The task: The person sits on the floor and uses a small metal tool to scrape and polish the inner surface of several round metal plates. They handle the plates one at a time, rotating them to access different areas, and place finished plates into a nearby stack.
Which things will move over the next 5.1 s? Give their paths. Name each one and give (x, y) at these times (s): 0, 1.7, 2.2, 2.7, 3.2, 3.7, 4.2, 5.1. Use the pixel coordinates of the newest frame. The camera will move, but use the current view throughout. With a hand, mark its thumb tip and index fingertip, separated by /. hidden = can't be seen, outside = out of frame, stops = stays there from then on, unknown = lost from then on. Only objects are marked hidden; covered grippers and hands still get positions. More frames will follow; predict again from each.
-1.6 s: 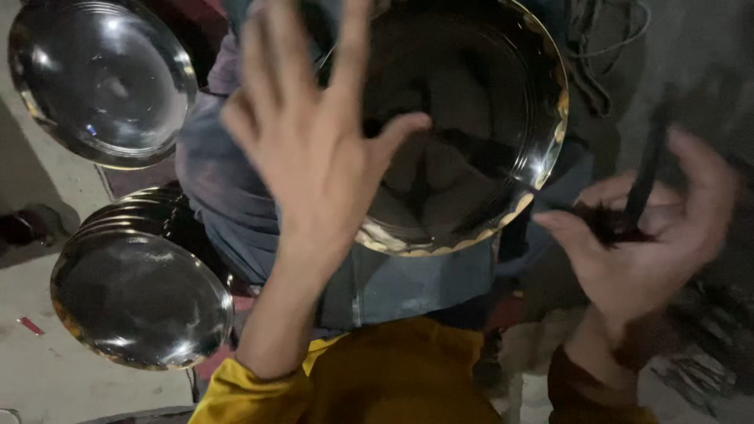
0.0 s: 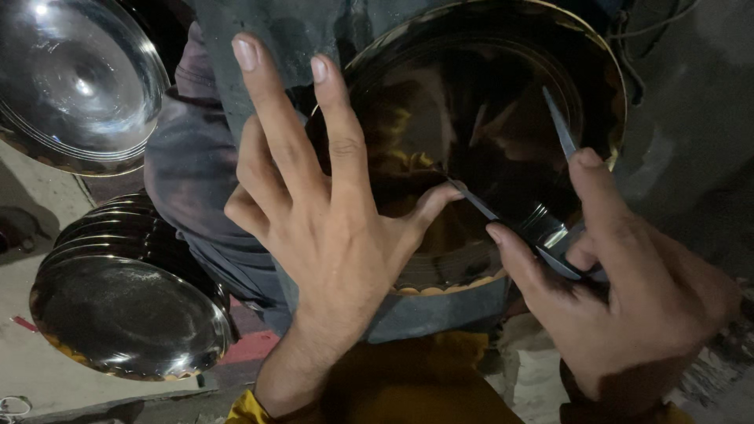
metal divider compass: (554, 224) hidden hidden hidden hidden hidden hidden (668, 206)
round steel plate: (469, 144) (438, 215) (425, 218) (431, 216) (452, 216) (451, 217) (446, 203) (449, 205)
left hand: (432, 205)/(320, 104) (338, 174)/(312, 161) (336, 285)/(321, 302) (336, 152)/(310, 158) (332, 136)/(328, 114) (332, 263)/(319, 281) unknown
right hand: (510, 250)/(578, 166) (456, 212)/(391, 157) (446, 189)/(409, 143) (457, 203)/(419, 163) (399, 235)/(361, 224) (474, 221)/(407, 144) (474, 212)/(427, 139) (619, 191)/(681, 169)

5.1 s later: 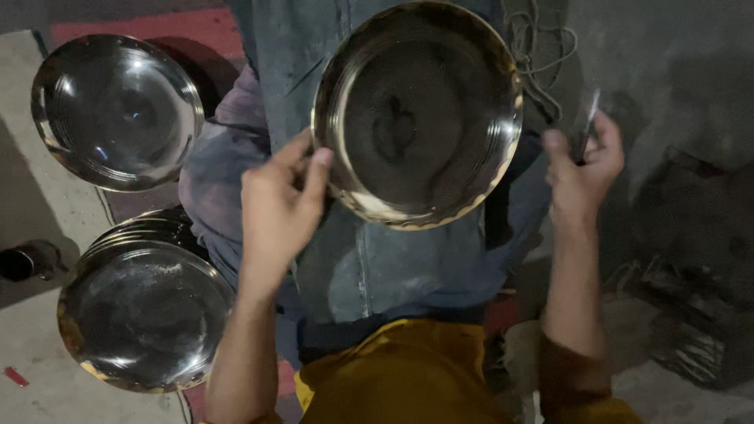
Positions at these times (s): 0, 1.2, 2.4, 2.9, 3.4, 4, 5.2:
metal divider compass: (586, 132) (447, 209) outside (631, 62) (520, 129) (497, 127) (495, 128)
round steel plate: (417, 114) (113, 103) stops
round steel plate: (146, 318) (146, 318) (376, 121) (420, 102) (420, 117) (427, 120) (420, 120)
left hand: (319, 156)/(308, 129) (96, 182)/(73, 176) (221, 98)/(215, 82) (358, 101)/(318, 56) (406, 133)/(332, 27) (412, 142)/(328, 46) (409, 140)/(324, 43)
right hand: (548, 129)/(585, 105) (420, 205)/(459, 187) outside (571, 92)/(601, 68) (476, 148)/(517, 71) (461, 148)/(492, 71) (461, 148)/(490, 67)

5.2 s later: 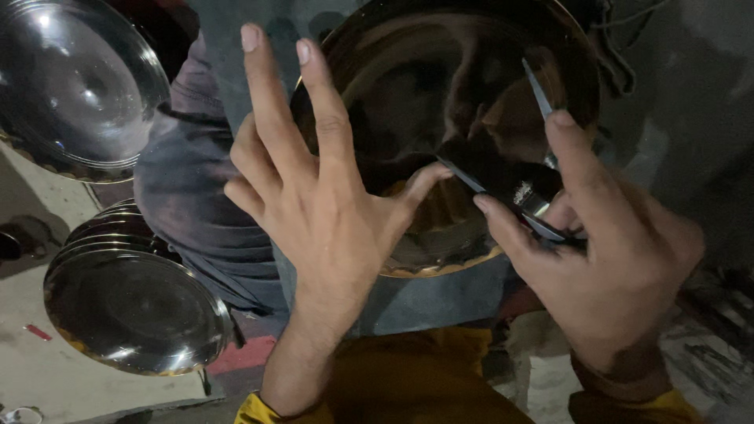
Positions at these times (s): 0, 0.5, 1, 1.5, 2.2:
metal divider compass: (544, 206) (541, 207) (446, 86) (418, 81) (402, 84)
round steel plate: (445, 135) (445, 133) (439, 132) (452, 127) (460, 125)
left hand: (426, 183)/(304, 73) (429, 178)/(304, 69) (452, 196)/(434, 152) (471, 215)/(438, 157) (477, 222)/(437, 161)
right hand: (492, 210)/(554, 123) (489, 204)/(552, 122) (482, 129)/(468, 82) (486, 89)/(458, 61) (448, 93)/(450, 56)

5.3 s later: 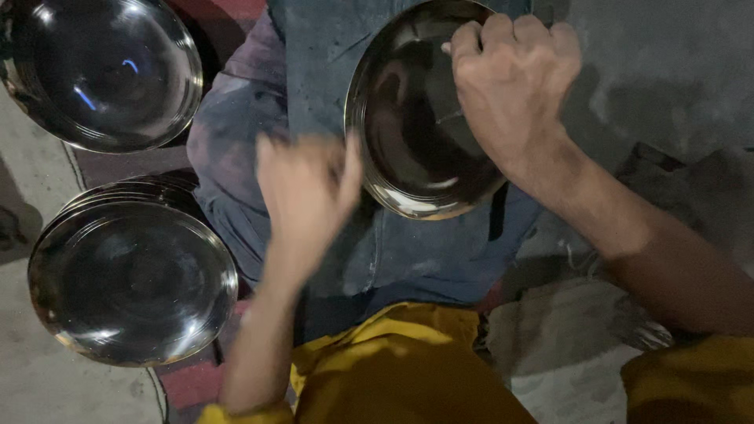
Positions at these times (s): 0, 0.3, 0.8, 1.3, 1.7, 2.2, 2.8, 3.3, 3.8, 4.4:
metal divider compass: hidden hidden (466, 113) (578, 92) (588, 123) (599, 104) (584, 98) (578, 97) (596, 114) (597, 93)
round steel plate: (438, 110) (440, 109) (443, 109) (443, 109) (240, 78) (70, 82) (108, 52) stops
round steel plate: (132, 283) (132, 283) (132, 283) (132, 283) (132, 283) (132, 283) (132, 283) (128, 276) (34, 219) (437, 73)
left hand: (360, 137)/(342, 171) (392, 54)/(365, 65) (367, 120)/(349, 153) (364, 129)/(350, 110) (121, 104)/(129, 120) (15, 121)/outside (97, 172)/(60, 153) (44, 252)/(22, 252) outside (367, 58)/(352, 35)
right hand: (462, 39)/(487, 41) (461, 38)/(481, 37) (484, 44)/(507, 55) (571, 64)/(565, 66) (619, 80)/(599, 95) (575, 87)/(611, 77) (560, 83)/(591, 64) (553, 82)/(583, 63) (573, 97)/(615, 89) (565, 90)/(572, 82)

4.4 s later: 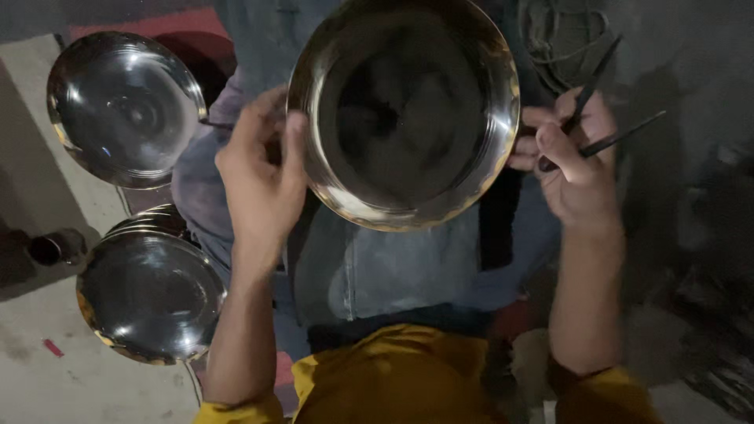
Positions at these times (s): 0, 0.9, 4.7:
metal divider compass: (583, 130) (506, 133) hidden
round steel plate: (403, 112) (420, 107) (401, 106)
left hand: (300, 120)/(289, 96) (405, 133)/(296, 35) (327, 16)/(312, 31)
right hand: (542, 128)/(556, 116) (467, 160)/(509, 82) (422, 111)/(396, 5)

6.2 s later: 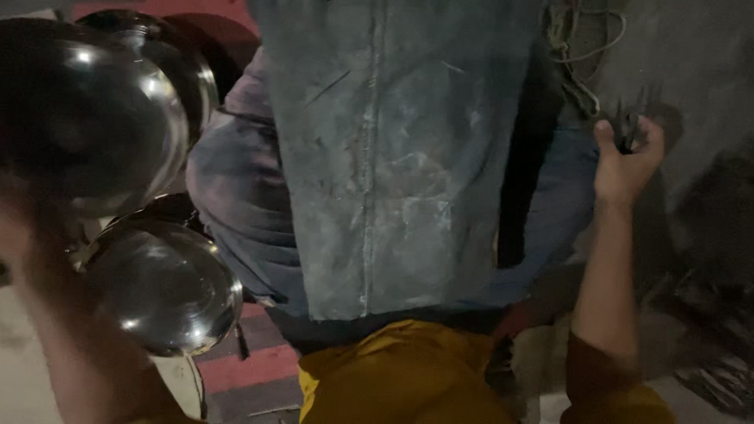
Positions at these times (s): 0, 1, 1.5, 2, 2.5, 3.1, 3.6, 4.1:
metal divider compass: (628, 127) (630, 130) (654, 116) (677, 130) (553, 145) (528, 150) (497, 135) hidden
round steel plate: (163, 290) (129, 286) (243, 140) (437, 106) (447, 110) (458, 114) (458, 102) (422, 124)
right hand: (599, 110)/(638, 103) (603, 110)/(666, 98) (615, 117)/(688, 92) (594, 161)/(699, 111) (508, 162)/(562, 87) (501, 190)/(543, 94) (483, 147)/(492, 67) (420, 85)/(396, 72)

